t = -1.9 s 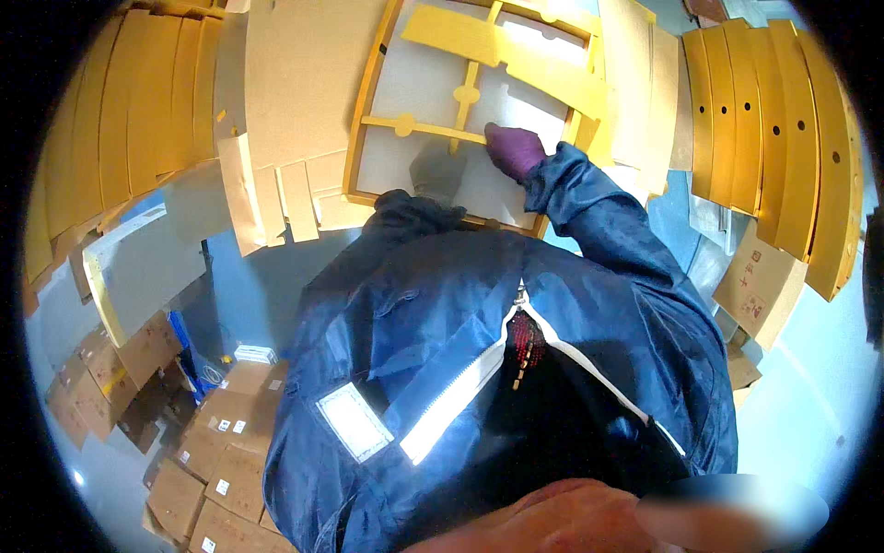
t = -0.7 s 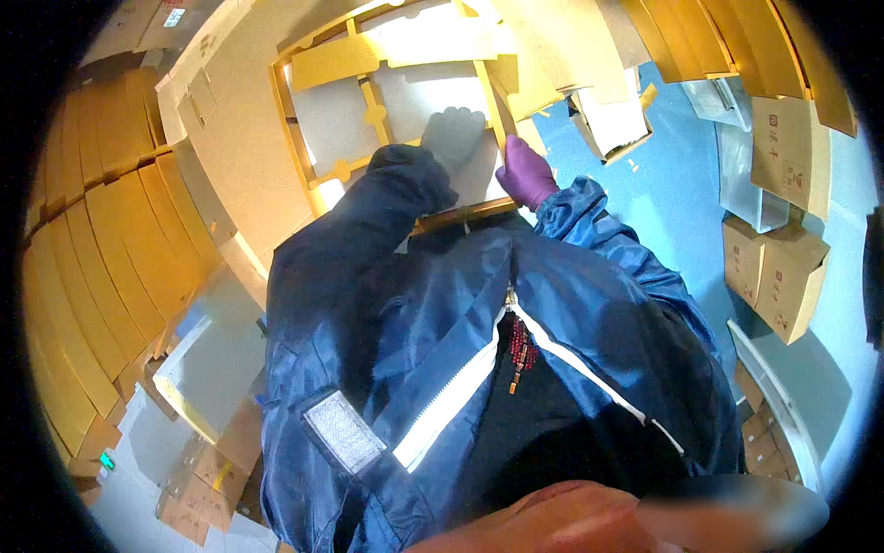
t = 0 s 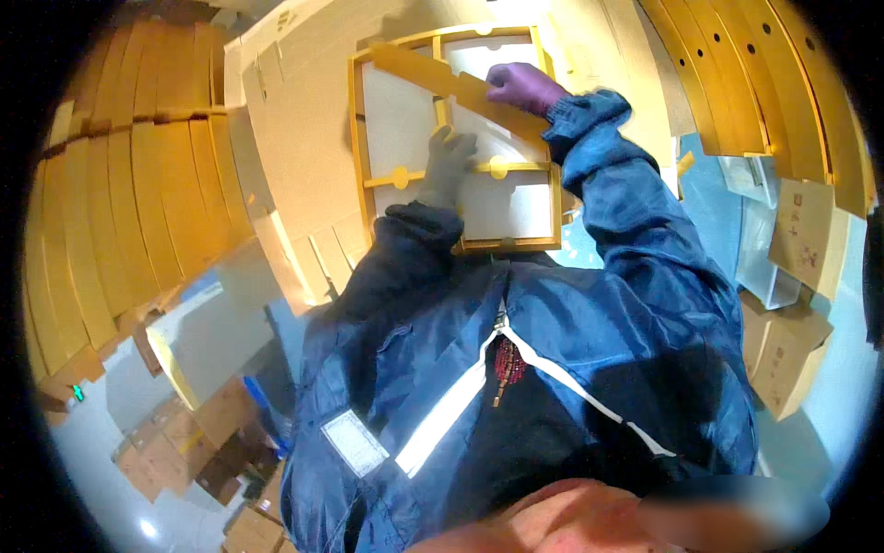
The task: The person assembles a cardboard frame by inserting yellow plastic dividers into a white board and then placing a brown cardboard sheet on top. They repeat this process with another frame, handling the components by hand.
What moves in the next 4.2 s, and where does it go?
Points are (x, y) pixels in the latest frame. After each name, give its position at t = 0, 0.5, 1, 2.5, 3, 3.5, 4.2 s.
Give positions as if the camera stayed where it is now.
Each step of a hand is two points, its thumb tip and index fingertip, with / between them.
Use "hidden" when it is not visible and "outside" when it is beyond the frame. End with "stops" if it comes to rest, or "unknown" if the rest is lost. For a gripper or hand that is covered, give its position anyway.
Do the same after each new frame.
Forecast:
yellow cardboard tray with white liner: (453, 141) (453, 141) (453, 141) (453, 141) (453, 141) (455, 143) (491, 138)
yellow folding divider strip: (459, 88) (468, 110) (487, 123) (525, 158) (496, 161) (456, 117) (480, 92)
left hand: (467, 135)/(456, 128) (461, 135)/(478, 117) (453, 93)/(467, 78) (433, 183)/(425, 164) (403, 181)/(398, 175) (393, 136)/(376, 112) (406, 129)/(397, 132)
right hand: (488, 98)/(493, 85) (499, 128)/(475, 116) (505, 82)/(491, 81) (537, 161)/(538, 146) (558, 168)/(559, 149) (407, 131)/(413, 119) (415, 111)/(413, 92)

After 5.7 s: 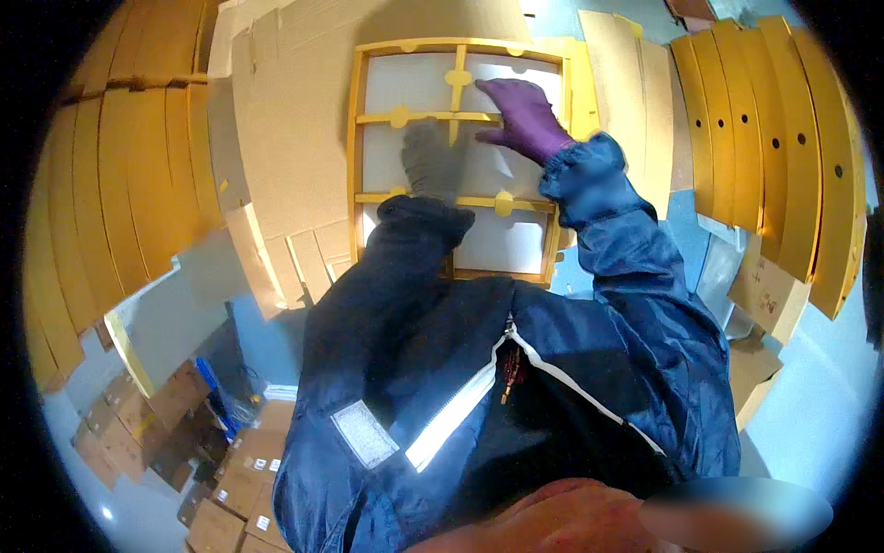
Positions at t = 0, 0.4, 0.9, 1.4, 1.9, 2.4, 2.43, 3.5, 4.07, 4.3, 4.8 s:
yellow folding divider strip: (457, 116) (454, 116) (439, 122) (458, 114) (471, 110) (471, 110) (471, 110) hidden hidden hidden hidden
large brown die-cut cardboard sheet: (318, 124) (318, 124) (318, 124) (318, 124) (318, 124) (318, 124) (318, 124) (318, 124) (318, 124) (318, 124) (461, 96)
left hand: (465, 134)/(445, 119) (534, 124)/(538, 119) (539, 125)/(537, 120) (548, 121)/(552, 102) (396, 108)/(353, 82) (369, 152)/(335, 131) (363, 161)/(338, 147) unknown
right hand: (485, 128)/(483, 84) (539, 174)/(560, 153) (550, 170)/(563, 151) (544, 162)/(574, 135) (583, 170)/(600, 154) (576, 214)/(591, 195) (565, 225)/(583, 202) (802, 351)/(807, 332) (638, 211)/(629, 197) (568, 131)/(575, 123) (556, 122)/(563, 126)

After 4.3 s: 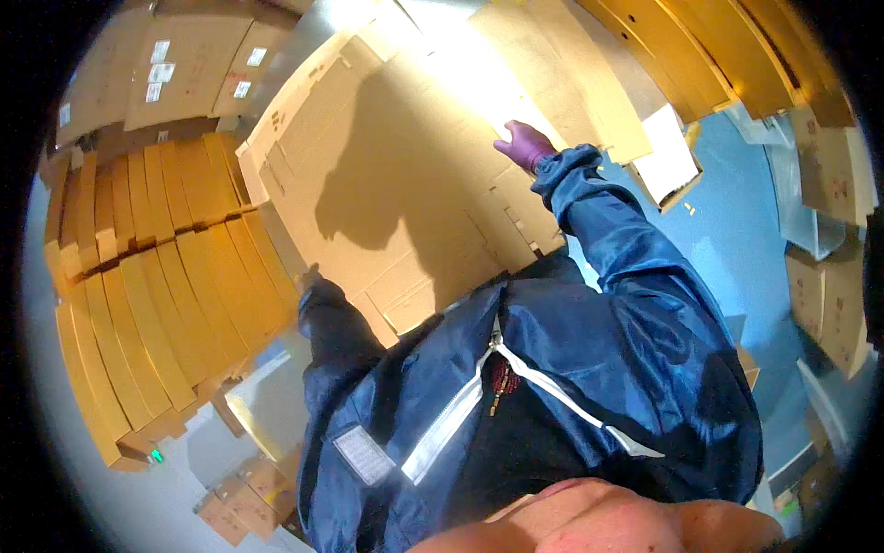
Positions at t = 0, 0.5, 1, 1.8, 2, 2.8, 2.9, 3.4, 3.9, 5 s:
large brown die-cut cardboard sheet: (401, 187) (385, 183) (393, 174) (376, 185) (379, 188) (390, 215) (392, 210) (431, 196) (433, 201) (439, 188)
left hand: (315, 294)/(327, 296) (364, 235)/(369, 235) (335, 250)/(340, 254) (327, 273)/(333, 280) (325, 277)/(331, 284) (327, 275)/(331, 264) (342, 273)/(339, 260) (386, 238)/(384, 232) (381, 224)/(374, 219) (359, 200)/(356, 195)
right hand: (495, 143)/(507, 130) (489, 141)/(504, 137) (450, 158)/(462, 150) (428, 184)/(439, 165) (433, 174)/(443, 153) (510, 105)/(507, 99) (505, 118)/(502, 111) (520, 126)/(520, 125) (506, 115)/(509, 96) (482, 95)/(474, 81)

